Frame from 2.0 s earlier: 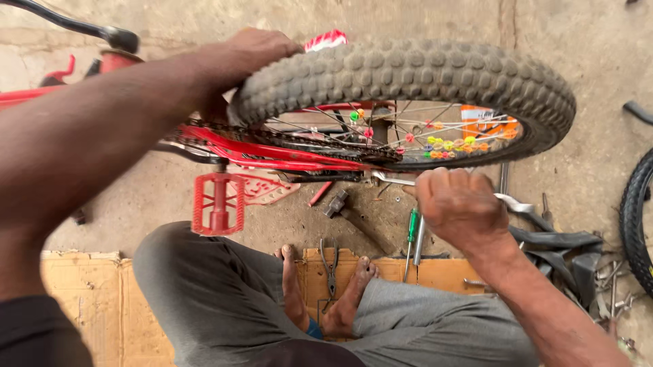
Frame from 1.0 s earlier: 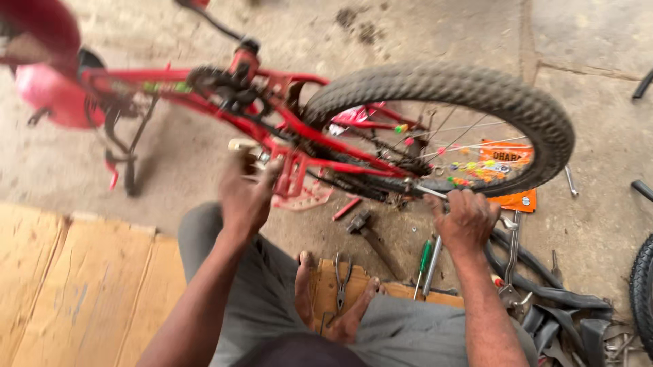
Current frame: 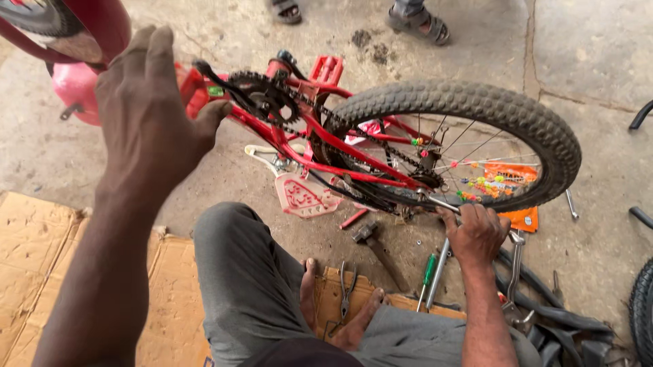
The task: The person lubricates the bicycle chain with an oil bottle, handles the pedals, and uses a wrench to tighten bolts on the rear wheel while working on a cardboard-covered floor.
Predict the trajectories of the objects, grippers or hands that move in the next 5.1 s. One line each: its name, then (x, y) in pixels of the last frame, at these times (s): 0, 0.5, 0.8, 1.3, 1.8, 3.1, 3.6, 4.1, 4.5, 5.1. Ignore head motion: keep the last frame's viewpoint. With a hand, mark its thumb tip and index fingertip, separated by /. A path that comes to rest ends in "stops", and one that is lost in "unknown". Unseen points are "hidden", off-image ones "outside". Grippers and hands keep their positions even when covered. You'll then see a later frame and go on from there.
red bicycle: (306, 122) (295, 119) (290, 122) (296, 120) (304, 125) (293, 145) (313, 130) (311, 134) (292, 143) (290, 137)
silver ring wrench: (464, 215) (470, 203) (473, 205) (479, 219) (484, 205) (451, 215) (443, 248) (433, 267) stops
left hand: (215, 103)/(165, 43) (192, 104)/(142, 82) (201, 120)/(143, 87) (226, 142)/(209, 125) (387, 192)/(395, 172) (389, 183)/(388, 183) (87, 133)/(124, 130) (401, 197)/(404, 183) (403, 188)/(395, 191) (402, 182)/(389, 185)
right hand: (441, 213)/(462, 222) (442, 197)/(467, 207) (440, 200)/(454, 198) (466, 225)/(485, 233) (474, 214)/(499, 219) (458, 223)/(450, 212) (446, 252)/(445, 241) (418, 216)/(420, 214) stops

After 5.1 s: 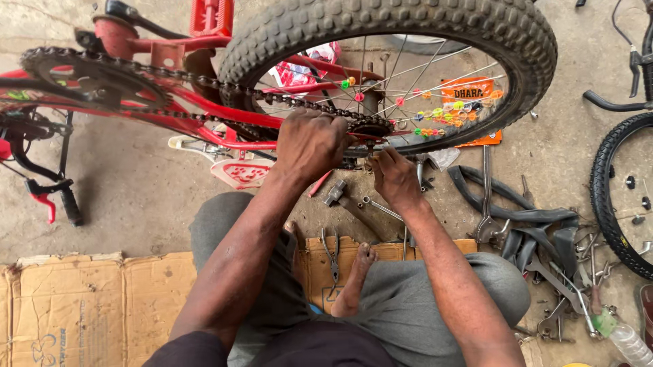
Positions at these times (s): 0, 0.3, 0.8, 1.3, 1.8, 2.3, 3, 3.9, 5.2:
red bicycle: (199, 102) (202, 103) (202, 99) (193, 99) (191, 94) (190, 91) (201, 85) (200, 89) (178, 86)
left hand: (346, 132)/(331, 139) (347, 129)/(333, 136) (357, 136)/(330, 138) (354, 140)/(329, 137) (354, 134)/(326, 131) (355, 132)/(327, 129) (360, 135)/(327, 130) (379, 157)/(348, 114) outside
right hand: (372, 161)/(378, 163) (377, 151)/(378, 149) (307, 174)/(315, 158) (324, 168)/(328, 158) (359, 161)/(360, 158) (356, 160)/(358, 158) (359, 160)/(361, 157) (360, 161)/(358, 154) (489, 51)/outside

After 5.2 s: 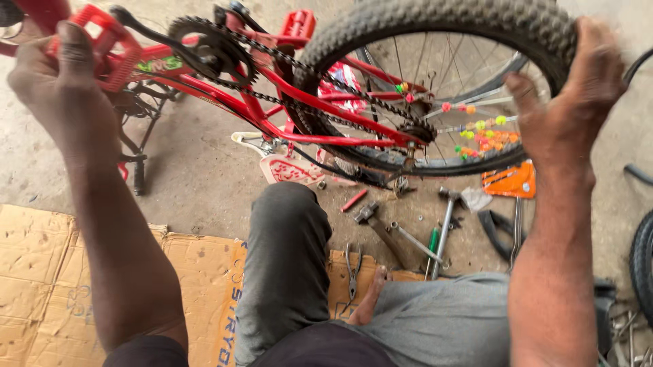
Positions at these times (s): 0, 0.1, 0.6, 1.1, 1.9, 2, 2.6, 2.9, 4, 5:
red bicycle: (278, 84) (281, 88) (271, 88) (282, 91) (291, 81) (279, 92) (284, 86) (283, 70) (279, 70) (266, 80)
left hand: (70, 28)/(80, 30) (83, 23)/(90, 29) (257, 146)/(245, 138) (234, 107)/(228, 113) (173, 114)/(169, 123) (175, 113)/(171, 122) (192, 125)/(186, 136) (196, 127)/(190, 138) (222, 130)/(211, 142) (225, 144)/(214, 140)
right hand: (520, 81)/(589, 41) (539, 97)/(597, 63) (417, 168)/(424, 164) (403, 164)/(417, 163) (406, 157)/(419, 162) (405, 158)/(419, 163) (403, 150)/(417, 156) (405, 145)/(418, 151) (401, 148)/(416, 155) (562, 275)/(560, 278)

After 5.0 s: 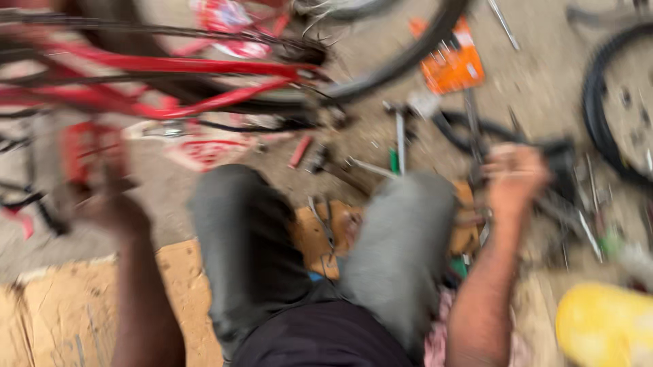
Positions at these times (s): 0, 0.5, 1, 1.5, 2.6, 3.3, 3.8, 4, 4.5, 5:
red bicycle: (112, 63) (114, 87) (39, 106) (92, 91) (118, 90) (116, 107) (90, 70) (99, 68) (115, 85) (63, 91)
left hand: (98, 161)/(83, 161) (78, 188)/(82, 192) (85, 181)/(73, 191) outside (106, 130)/(93, 149) (241, 169)/(222, 164) (264, 94)/(238, 66) (278, 88)/(251, 80) (237, 91)/(268, 84) (241, 105)/(275, 107)
right hand: (497, 149)/(497, 153) (392, 177)/(399, 172) (369, 174)/(369, 174) (300, 117)/(311, 104) (298, 117)/(309, 117) (349, 140)/(352, 131) (375, 128)/(377, 117) (376, 140)/(380, 128) (300, 152)/(301, 132) (304, 145)/(295, 110)

